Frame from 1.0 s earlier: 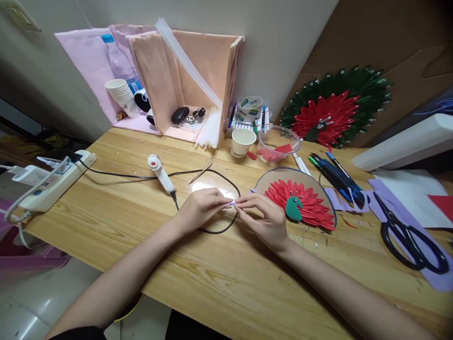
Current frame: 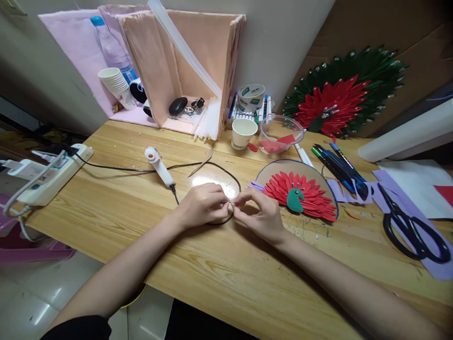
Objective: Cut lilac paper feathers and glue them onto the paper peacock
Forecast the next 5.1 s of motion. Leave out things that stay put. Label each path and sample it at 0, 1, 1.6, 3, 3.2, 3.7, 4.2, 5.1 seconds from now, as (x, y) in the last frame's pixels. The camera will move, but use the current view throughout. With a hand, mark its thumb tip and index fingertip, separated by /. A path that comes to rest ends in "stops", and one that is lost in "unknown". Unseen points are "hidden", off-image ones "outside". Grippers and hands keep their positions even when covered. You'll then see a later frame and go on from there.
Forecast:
lilac paper feather: (231, 202) (228, 195) (230, 194) (232, 194) (231, 195) (229, 189) (149, 189) (132, 189)
white hot glue gun: (159, 166) (159, 166) (159, 166) (159, 166) (159, 166) (159, 166) (159, 166) (166, 186)
left hand: (228, 205)/(229, 206) (226, 189)/(223, 193) (228, 191)/(225, 192) (230, 194)/(229, 198) (231, 196)/(230, 198) (223, 189)/(222, 190) (145, 189)/(147, 192) (129, 190)/(130, 191)
right hand: (236, 206)/(236, 205) (239, 201)/(241, 201) (240, 201)/(241, 198) (237, 200)/(236, 192) (237, 198)/(237, 193) (241, 194)/(237, 191) (166, 181)/(174, 169) (166, 201)/(167, 202)

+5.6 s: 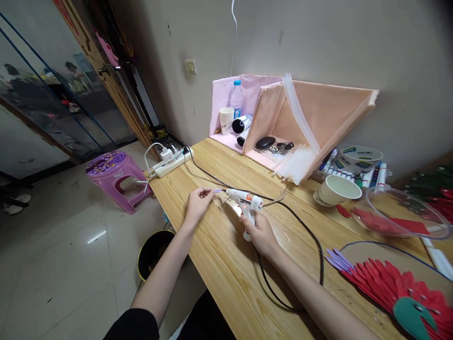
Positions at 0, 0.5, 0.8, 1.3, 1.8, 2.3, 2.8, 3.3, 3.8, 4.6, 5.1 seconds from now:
lilac paper feather: (217, 191) (217, 190) (217, 192) (222, 187) (292, 234) (337, 250) (349, 237) (341, 234) (344, 239) (358, 249) (360, 252)
white hot glue gun: (247, 203) (246, 203) (247, 203) (246, 179) stops
red paper peacock on semicircular cardboard: (405, 298) (405, 298) (405, 298) (405, 298) (405, 298) (398, 289) (384, 293) (385, 298) (389, 299) stops
left hand: (216, 191)/(215, 192) (216, 191)/(214, 192) (216, 191)/(215, 192) (217, 194)/(219, 189) (270, 237)/(291, 233) (331, 246)/(329, 240) (346, 233)/(344, 227) (339, 226)/(342, 225) (341, 230)/(346, 231) (347, 242)/(357, 247) (356, 247)/(357, 247)
right hand: (241, 215)/(240, 217) (241, 215)/(239, 217) (241, 214)/(240, 217) (243, 189)/(243, 189) (286, 223)/(280, 216) outside/(433, 275) (383, 260)/(370, 258) (376, 266)/(367, 264) (379, 267)/(374, 268) (379, 268)/(377, 268) (378, 268)/(378, 269)

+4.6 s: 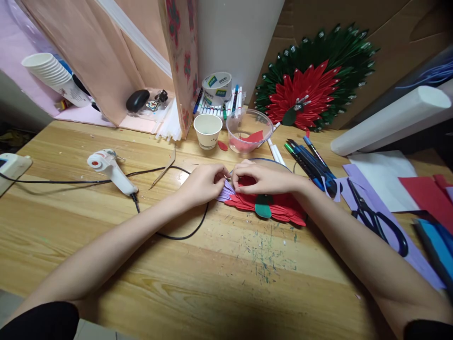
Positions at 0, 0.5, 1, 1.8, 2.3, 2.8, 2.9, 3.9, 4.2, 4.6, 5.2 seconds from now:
left hand: (222, 181)/(229, 180) (227, 182)/(229, 180) (228, 182)/(230, 177) (233, 187)/(232, 188) (231, 184)/(231, 187) (232, 185)/(230, 188) (233, 185)/(231, 188) (233, 185)/(229, 187) (234, 186)/(229, 186) (227, 174)/(220, 176) (227, 180)/(221, 182)
right hand: (238, 191)/(238, 192) (238, 191)/(239, 192) (238, 192)/(238, 192) (250, 167)/(252, 170) (256, 164)/(257, 167) (256, 164)/(257, 167) (256, 164)/(257, 167) (255, 164)/(255, 167) (255, 164)/(256, 167) (247, 180)/(242, 184) (235, 186)/(234, 188)

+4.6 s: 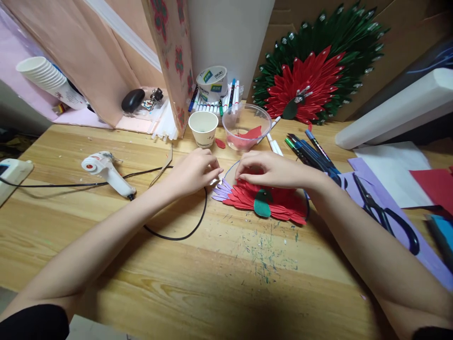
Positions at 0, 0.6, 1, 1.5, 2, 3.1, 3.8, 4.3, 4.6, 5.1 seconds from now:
left hand: (223, 173)/(217, 175) (225, 179)/(219, 181) (225, 180)/(220, 183) (225, 178)/(218, 183) (223, 180)/(218, 184) (221, 181)/(216, 184) (222, 181)/(218, 183) (228, 188)/(228, 189) stops
right hand: (244, 178)/(239, 183) (233, 185)/(232, 187) (233, 183)/(233, 186) (232, 187)/(232, 189) (232, 187)/(232, 189) (229, 187)/(232, 189) (245, 171)/(245, 175) (267, 198)/(265, 200) (260, 195)/(258, 197) (240, 191)/(240, 190)

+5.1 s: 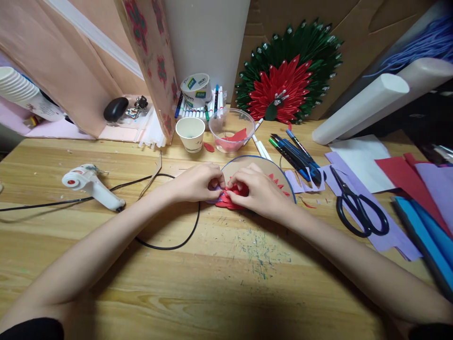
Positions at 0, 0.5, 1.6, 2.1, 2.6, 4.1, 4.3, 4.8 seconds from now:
left hand: (220, 192)/(223, 190) (218, 191)/(222, 190) (222, 192)/(221, 192) (221, 192)/(221, 191) (214, 179)/(212, 180) (213, 179)/(208, 185) (216, 175)/(211, 186) (222, 171)/(213, 181)
right hand: (232, 193)/(232, 192) (228, 193)/(229, 192) (232, 192)/(230, 193) (231, 192)/(231, 193) (231, 192)/(230, 193) (270, 174)/(268, 176) (296, 194)/(294, 198) (292, 202)/(290, 197)

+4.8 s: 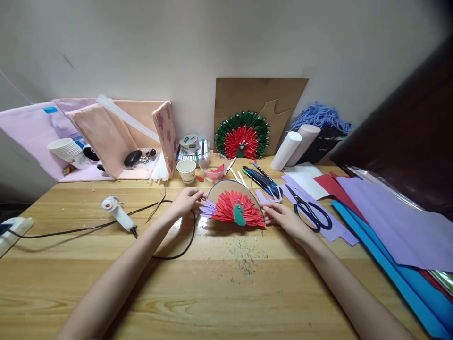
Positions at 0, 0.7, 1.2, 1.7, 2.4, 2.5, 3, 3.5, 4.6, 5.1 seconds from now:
red paper peacock on semicircular cardboard: (236, 205) (235, 199) (238, 197) (237, 200) (228, 205) stops
black scissors: (307, 209) (307, 209) (307, 209) (307, 209) (307, 209) (307, 209) (307, 209) (302, 206) (317, 197) (314, 200)
small lilac paper piece: (262, 196) (262, 196) (262, 196) (262, 196) (262, 196) (262, 196) (262, 196) hidden (275, 187) (287, 194)
left hand: (209, 191)/(204, 199) (210, 190)/(204, 189) (210, 193)/(205, 195) (209, 186)/(206, 193) (208, 195)/(205, 198) (209, 197)/(207, 200) (270, 193)/(262, 206) (276, 194)/(273, 195) (273, 190)/(276, 189) (296, 196)/(284, 198)
right hand: (261, 210)/(260, 208) (265, 203)/(268, 214) (267, 202)/(269, 212) (266, 204)/(269, 214) (277, 203)/(276, 200) (273, 205)/(273, 199) (286, 197)/(283, 198) (308, 216)/(313, 213) (329, 182)/(306, 197) (296, 196)/(299, 200)

